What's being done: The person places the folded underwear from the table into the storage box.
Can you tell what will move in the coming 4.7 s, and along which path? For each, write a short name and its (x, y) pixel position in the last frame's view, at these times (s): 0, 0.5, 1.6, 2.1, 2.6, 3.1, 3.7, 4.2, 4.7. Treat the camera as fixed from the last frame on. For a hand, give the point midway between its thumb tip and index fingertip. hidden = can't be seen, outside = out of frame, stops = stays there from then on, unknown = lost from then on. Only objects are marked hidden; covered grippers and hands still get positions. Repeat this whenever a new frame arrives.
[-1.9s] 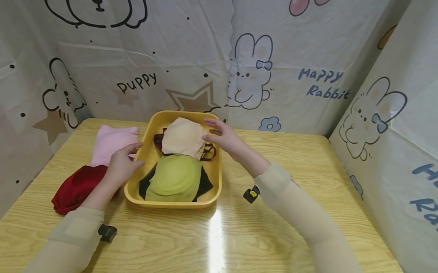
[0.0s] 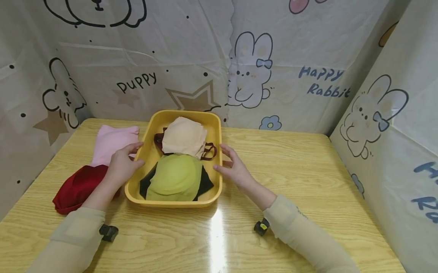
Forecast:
dark red folded bra: (78, 187) (78, 187) (78, 187) (78, 187) (78, 187) (78, 187) (78, 187) (95, 191) (94, 191)
left hand: (144, 151) (144, 151) (144, 148) (135, 148) (119, 149) (100, 154) (93, 169) (93, 175) (95, 173)

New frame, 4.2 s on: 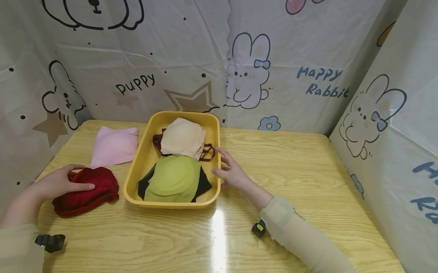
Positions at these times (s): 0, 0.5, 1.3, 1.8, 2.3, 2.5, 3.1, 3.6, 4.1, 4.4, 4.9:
dark red folded bra: (87, 192) (86, 192) (89, 188) (92, 188) (91, 190) (89, 191) (86, 185) (80, 170) (82, 154) (94, 147) (119, 143)
left hand: (92, 176) (93, 174) (93, 169) (95, 174) (96, 176) (96, 177) (92, 170) (85, 156) (87, 142) (99, 136) (124, 133)

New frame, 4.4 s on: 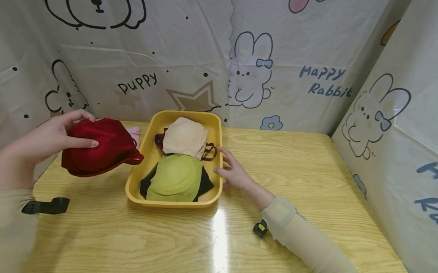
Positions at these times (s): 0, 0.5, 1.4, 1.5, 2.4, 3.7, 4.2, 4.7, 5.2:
dark red folded bra: (99, 147) (126, 143) (166, 167) (169, 169) (175, 175) (176, 178) stops
left hand: (101, 135) (126, 133) (169, 154) (172, 156) (179, 162) (179, 162) (178, 162) (174, 151) (163, 137)

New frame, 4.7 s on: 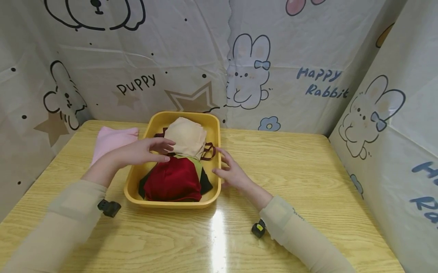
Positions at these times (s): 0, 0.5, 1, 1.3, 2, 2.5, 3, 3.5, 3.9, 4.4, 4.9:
left hand: (173, 152) (161, 138) (138, 122) (123, 118) (102, 122) (103, 131) (106, 138) (107, 138) (107, 138) (110, 139) (112, 143)

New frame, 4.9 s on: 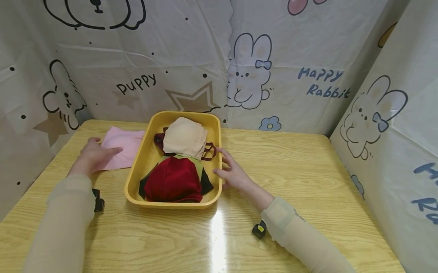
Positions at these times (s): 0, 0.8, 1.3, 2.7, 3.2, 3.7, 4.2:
pink folded bra: (121, 147) (119, 145) hidden (111, 135) (109, 131) (110, 121) (117, 115)

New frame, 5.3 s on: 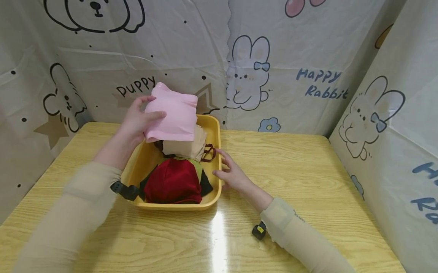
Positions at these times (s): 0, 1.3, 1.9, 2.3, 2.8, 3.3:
pink folded bra: (171, 114) (178, 132) (179, 136) stops
left hand: (162, 107) (171, 124) (172, 128) (173, 129) (172, 125) (172, 117)

